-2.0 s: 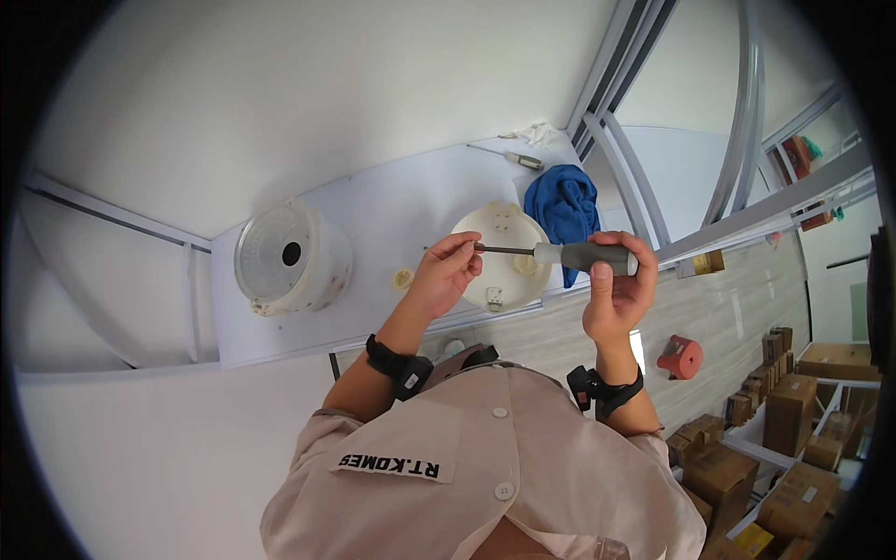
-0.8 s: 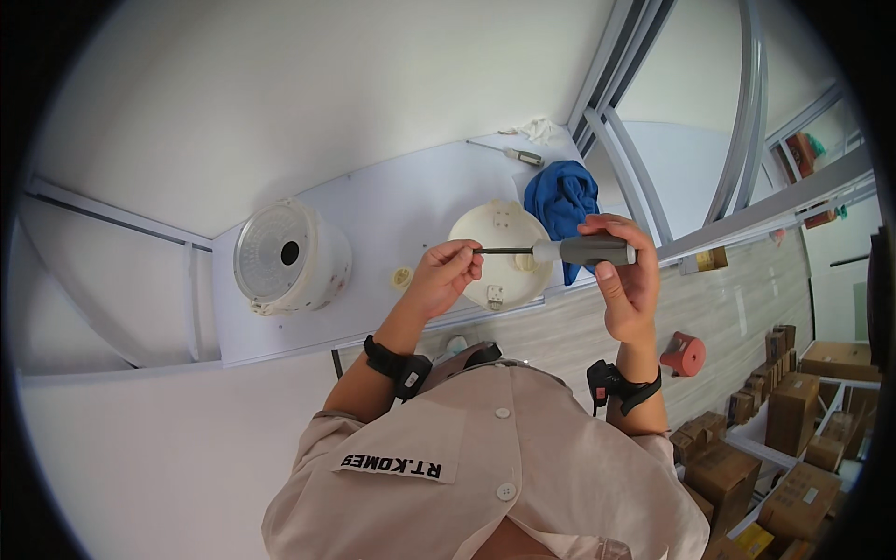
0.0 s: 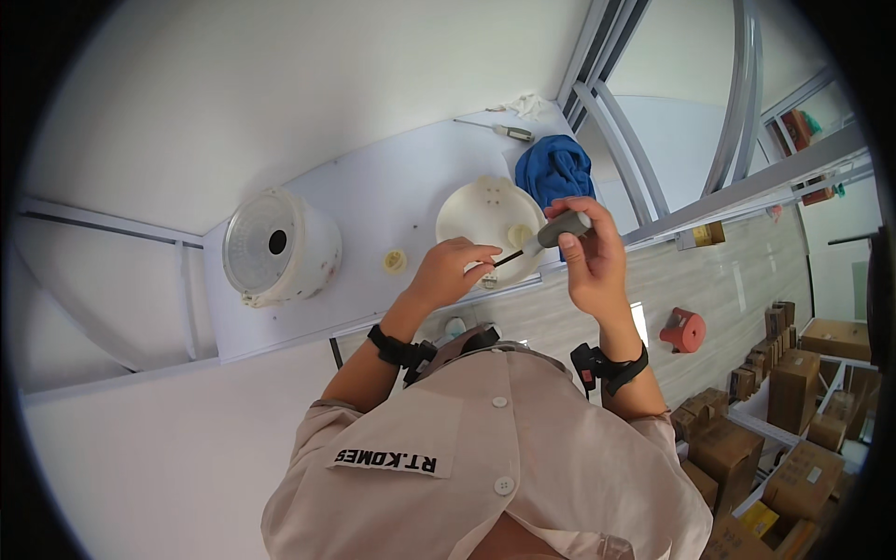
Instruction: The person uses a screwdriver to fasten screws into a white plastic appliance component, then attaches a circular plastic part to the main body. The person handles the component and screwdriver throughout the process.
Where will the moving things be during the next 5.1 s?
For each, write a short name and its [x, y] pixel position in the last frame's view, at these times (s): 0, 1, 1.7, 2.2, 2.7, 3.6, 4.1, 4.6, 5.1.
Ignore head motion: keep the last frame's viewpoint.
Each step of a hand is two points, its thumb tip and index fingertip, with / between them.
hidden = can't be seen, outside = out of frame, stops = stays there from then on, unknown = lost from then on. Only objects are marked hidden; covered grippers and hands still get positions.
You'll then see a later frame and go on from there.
large gray-handled screwdriver with black shaft: [546, 237] [508, 249] [486, 270] [511, 248] [529, 243] [539, 243] [535, 248] stops
left hand: [490, 268]/[496, 253] [484, 293]/[488, 254] [497, 282]/[493, 261] [513, 277]/[506, 259] [495, 292]/[503, 260] [508, 287]/[503, 272] [506, 290]/[501, 272] stops
right hand: [562, 233]/[566, 202] [506, 254]/[505, 226] [491, 288]/[474, 269] [509, 261]/[508, 226] [534, 249]/[530, 225] [538, 249]/[548, 213] [540, 246]/[548, 213] [547, 245]/[556, 216] [526, 241]/[547, 212]

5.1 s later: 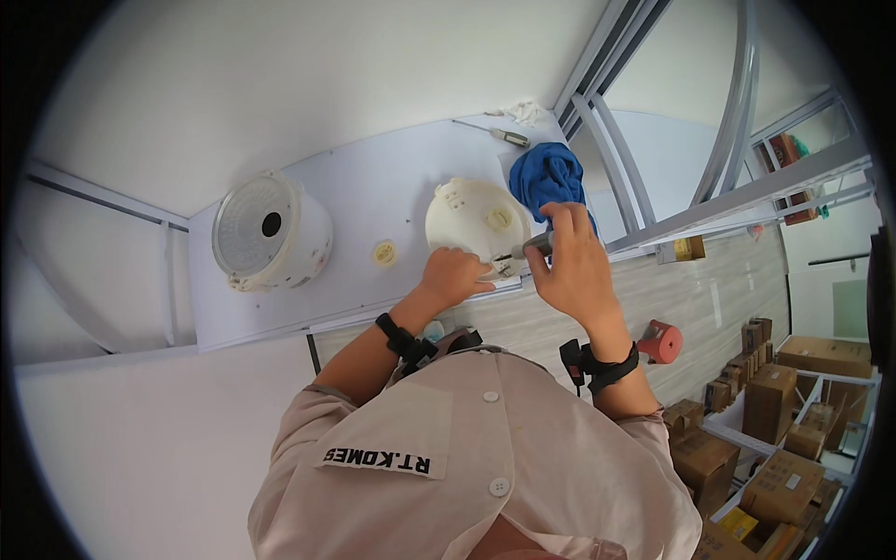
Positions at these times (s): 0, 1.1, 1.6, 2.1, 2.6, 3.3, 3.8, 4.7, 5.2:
large gray-handled screwdriver with black shaft: [528, 248] [507, 255] [508, 262] [496, 261] [492, 256] [507, 231] [525, 234] [504, 227] [508, 233]
round white plastic cooker lid: [477, 230] [466, 235] [466, 237] [463, 238] [457, 234] [465, 223] stops
left hand: [489, 292]/[485, 273] [477, 301]/[475, 281] [475, 302]/[474, 281] [473, 304]/[471, 283] [472, 297]/[472, 277] [467, 283]/[472, 264] [402, 224]/[403, 209] [410, 221]/[411, 218] [463, 250]/[463, 247]
right hand: [523, 237]/[545, 210] [511, 259]/[523, 231] [504, 264]/[515, 233] [503, 263]/[503, 243] [492, 257]/[502, 238] [512, 231]/[525, 211] [530, 235]/[544, 216] [511, 228]/[521, 207] [514, 235]/[525, 211]

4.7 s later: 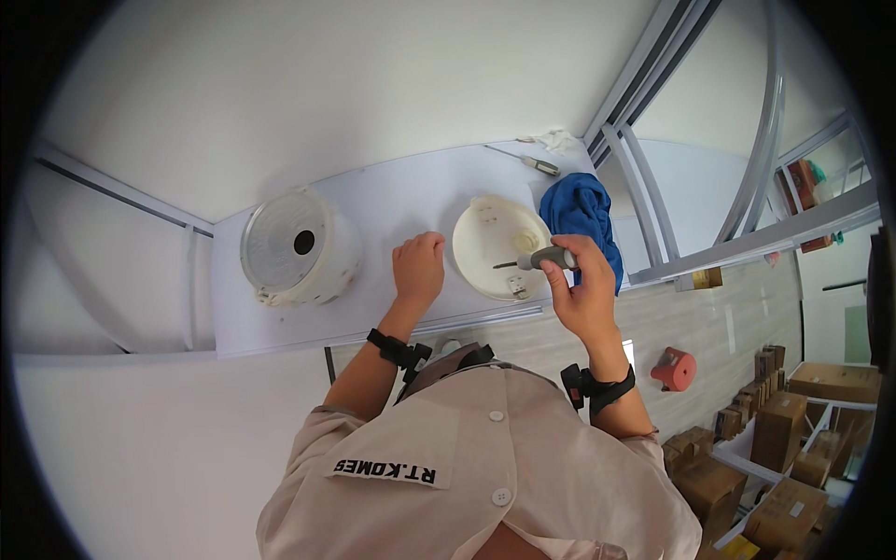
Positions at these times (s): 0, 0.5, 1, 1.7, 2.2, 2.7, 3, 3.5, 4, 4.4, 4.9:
large gray-handled screwdriver with black shaft: [538, 260] [542, 267] [569, 282] [567, 280] [574, 271] [582, 259] [578, 256] [581, 253] [556, 270] [552, 271] [545, 280]
left hand: [440, 245]/[441, 242] [493, 277]/[493, 274] [510, 288]/[509, 283] [505, 288]/[504, 280] [503, 279]/[503, 271] [494, 266]/[496, 258] [493, 263]/[494, 255] [509, 280]/[512, 262] [514, 299]/[524, 271] [511, 314]/[523, 270] [506, 309]/[519, 271]
right hand: [544, 262]/[555, 242] [547, 269]/[559, 246] [574, 282]/[589, 263] [578, 280]/[590, 259] [595, 271]/[604, 253] [608, 260]/[621, 239] [603, 257]/[616, 235] [598, 253]/[606, 226] [562, 274]/[565, 249] [556, 277]/[561, 253] [538, 291]/[548, 264]

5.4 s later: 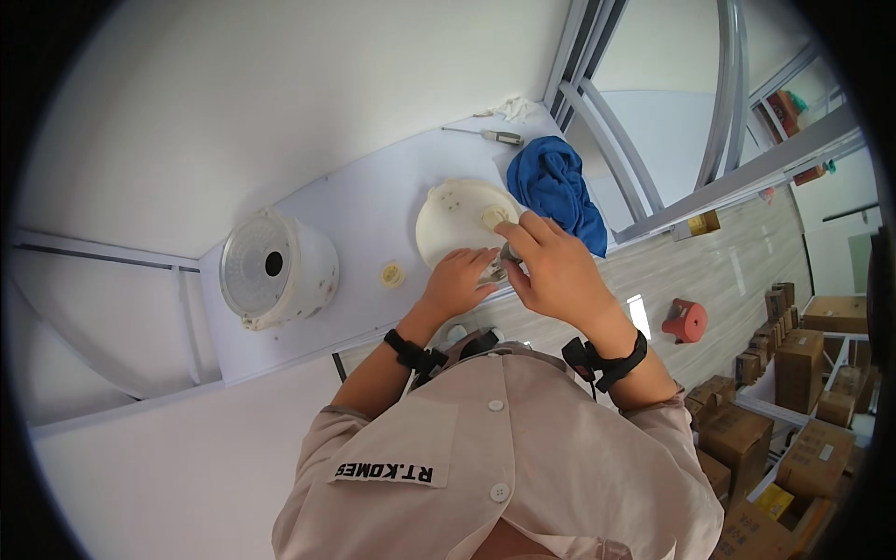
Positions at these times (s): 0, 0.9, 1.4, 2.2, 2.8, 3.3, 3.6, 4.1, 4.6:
large gray-handled screwdriver with black shaft: [508, 256] [516, 257] [521, 254] [519, 250] [522, 251] [525, 251] [522, 252] [516, 265] [537, 233]
right hand: [507, 264]/[505, 232] [506, 259]/[521, 235] [529, 254]/[538, 227] [523, 254]/[536, 227] [528, 255]/[542, 236] [525, 250]/[550, 234] [518, 251]/[539, 236] [509, 273]/[522, 255] [536, 235]/[556, 215]

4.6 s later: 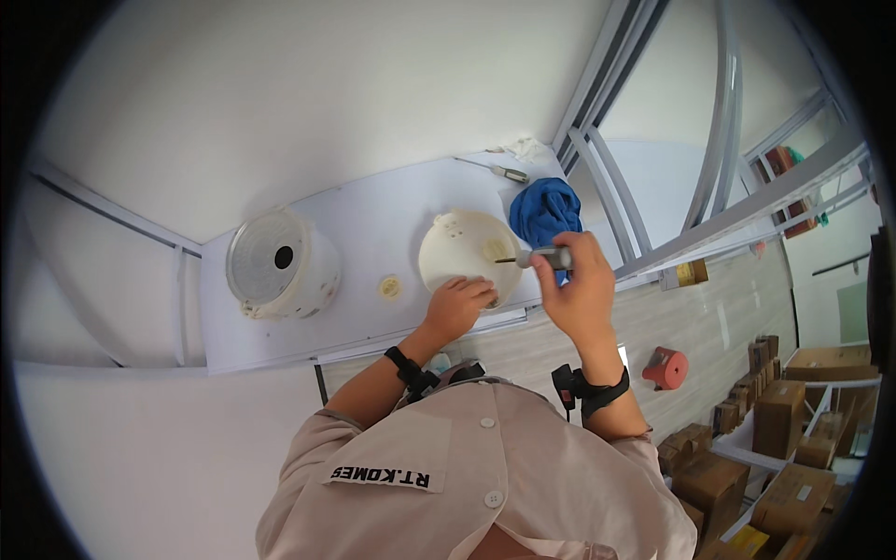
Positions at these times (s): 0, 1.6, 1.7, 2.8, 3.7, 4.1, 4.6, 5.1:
large gray-handled screwdriver with black shaft: [536, 259] [480, 270] [479, 270] hidden [449, 228] stops
round white plastic cooker lid: [469, 258] [426, 267] [424, 266] [467, 254] [435, 286] [431, 284] stops
small translucent sealing ring: hidden hidden hidden hidden hidden hidden [456, 267] [469, 282]
small yellowish round plastic cap: [389, 287] hidden hidden hidden [374, 282] [368, 286] stops
left hand: [480, 304]/[495, 292] [409, 310]/[405, 290] [407, 308]/[402, 288] [417, 309]/[405, 276] [381, 292]/[376, 285] [376, 293]/[368, 288] [428, 301]/[424, 293] [461, 295]/[461, 284]
right hand: [535, 260]/[555, 244] [474, 280]/[487, 271] [473, 281]/[486, 271] [507, 263]/[503, 233] [472, 292]/[468, 264] [468, 281]/[474, 253] [470, 275]/[478, 243] [476, 275]/[472, 277]

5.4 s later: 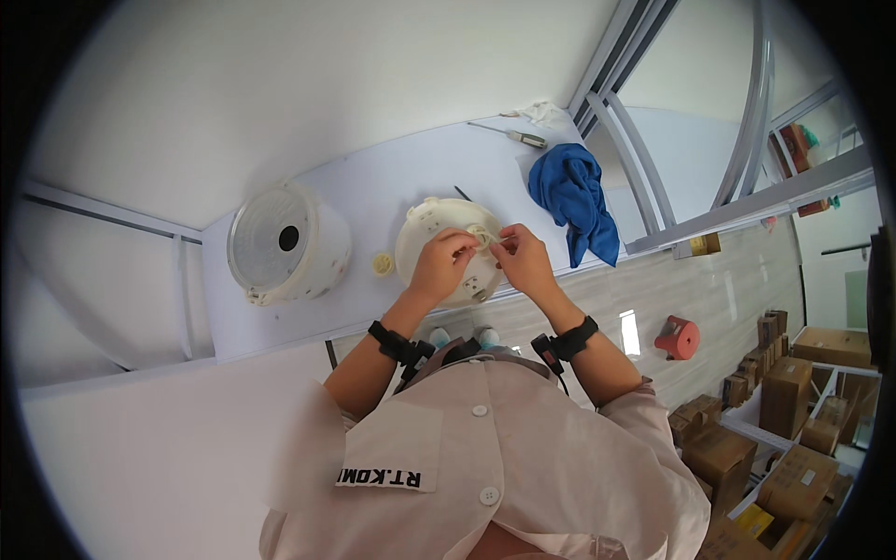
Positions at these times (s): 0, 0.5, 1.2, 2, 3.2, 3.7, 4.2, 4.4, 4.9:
left hand: [474, 252]/[476, 241] [461, 236]/[455, 226] [465, 236]/[460, 233] [466, 235]/[463, 233] [459, 235]/[455, 232] [459, 248]/[459, 228] [467, 254]/[463, 236] stops
right hand: [491, 245]/[497, 239] [485, 235]/[490, 230] [487, 241]/[488, 236] [487, 234]/[487, 223] [480, 237]/[477, 210] [469, 248]/[481, 211] [464, 241]/[487, 217] [465, 241]/[487, 217] [475, 228]/[485, 214]

